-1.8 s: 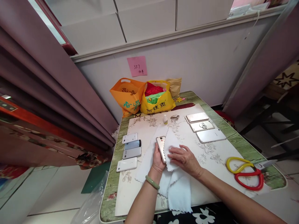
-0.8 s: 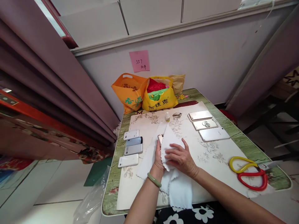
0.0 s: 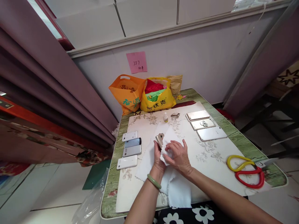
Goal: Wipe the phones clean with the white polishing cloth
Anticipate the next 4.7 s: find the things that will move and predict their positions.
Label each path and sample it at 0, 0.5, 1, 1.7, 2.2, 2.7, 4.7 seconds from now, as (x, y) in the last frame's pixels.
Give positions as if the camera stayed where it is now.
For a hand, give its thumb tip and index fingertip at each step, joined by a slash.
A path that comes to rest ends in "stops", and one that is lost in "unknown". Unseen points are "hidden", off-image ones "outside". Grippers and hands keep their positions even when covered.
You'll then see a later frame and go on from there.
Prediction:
gold smartphone: (160, 142) (164, 153) (163, 145) (168, 151) (166, 150) (169, 156) hidden
white polishing cloth: (174, 173) (175, 169) (172, 175) (179, 171) (177, 174) (177, 177) (177, 179)
left hand: (157, 141)/(163, 138) (161, 141)/(168, 139) (158, 141)/(164, 137) (163, 143)/(167, 140) (159, 143)/(166, 142) (165, 144)/(170, 141) (171, 149)/(168, 155)
right hand: (166, 154)/(167, 152) (158, 137)/(160, 135) (170, 161)/(168, 154) (170, 136)/(171, 139) (178, 155)/(178, 158) (169, 141)/(167, 139) (164, 141)/(162, 142)

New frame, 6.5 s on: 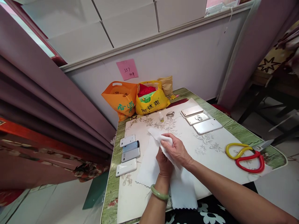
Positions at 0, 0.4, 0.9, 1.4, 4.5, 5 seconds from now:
gold smartphone: hidden hidden (166, 147) hidden (163, 155) (170, 145)
white polishing cloth: (178, 173) (177, 174) (179, 173) (179, 174) (182, 166) (185, 157)
left hand: (168, 147)/(168, 144) (164, 146)/(169, 144) (169, 149)/(166, 141) (165, 145)/(169, 144) (157, 148)/(160, 147) (167, 139)/(167, 140)
right hand: (163, 141)/(162, 136) (161, 143)/(161, 141) (167, 134)/(163, 140) (163, 143)/(162, 143) (177, 134)/(173, 140) (178, 135)/(172, 142)

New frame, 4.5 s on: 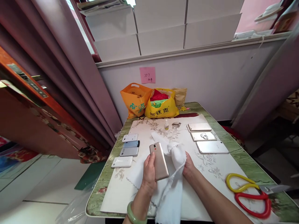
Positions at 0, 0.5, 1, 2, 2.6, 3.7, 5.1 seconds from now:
gold smartphone: (159, 161) (168, 154) (167, 154) (172, 149) (166, 141) (165, 151) (163, 143)
white polishing cloth: (174, 177) (179, 170) (175, 178) (175, 177) (175, 175) (173, 177) (171, 176)
left hand: (155, 152)/(158, 153) (167, 147)/(166, 148) (164, 146)/(165, 151) (171, 142)/(170, 148) (163, 137)/(165, 141) (155, 147)/(155, 146) (161, 139)/(162, 145)
right hand: (177, 145)/(172, 150) (178, 146)/(171, 151) (173, 153)/(170, 157) (175, 147)/(171, 149) (177, 147)/(170, 148) (179, 146)/(174, 147) (171, 153)/(169, 157)

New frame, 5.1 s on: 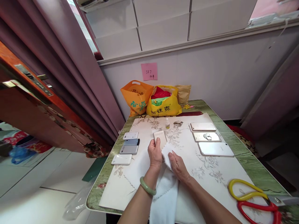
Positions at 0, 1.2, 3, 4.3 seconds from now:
gold smartphone: (161, 143) (166, 145) (170, 167) (158, 150)
white polishing cloth: (167, 177) (167, 171) (162, 186) (165, 172)
left hand: (159, 139)/(160, 145) (160, 150)/(162, 147) (171, 163)/(168, 156) (162, 149)/(164, 149)
right hand: (169, 154)/(166, 158) (178, 146)/(175, 145) (172, 150)/(170, 154) (173, 149)/(169, 156)

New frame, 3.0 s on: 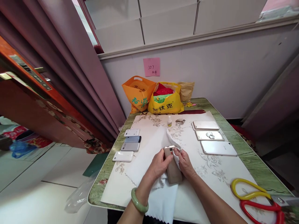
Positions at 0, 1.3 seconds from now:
gold smartphone: (173, 165) (161, 148)
white polishing cloth: (165, 184) (168, 170)
left hand: (175, 161)/(171, 154) (165, 147)/(166, 147)

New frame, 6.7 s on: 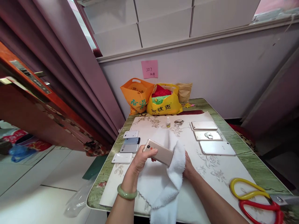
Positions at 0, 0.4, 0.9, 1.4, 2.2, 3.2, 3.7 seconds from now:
gold smartphone: (159, 152) (161, 147) (169, 162) (161, 145) (173, 167) (167, 143) (167, 159)
white polishing cloth: (172, 178) (172, 176) (176, 180) (175, 177) (179, 186) (176, 180) (174, 181)
left hand: (158, 150)/(156, 151) (163, 142)/(160, 142) (173, 149)/(173, 151) (157, 136)/(159, 139) (175, 156)/(174, 160) (164, 146)/(164, 149) (165, 157)/(168, 157)
right hand: (174, 152)/(172, 154) (169, 155)/(167, 154) (175, 152)/(173, 154) (168, 155)/(169, 159) (177, 150)/(177, 155) (169, 154)/(167, 154) (174, 150)/(173, 152)

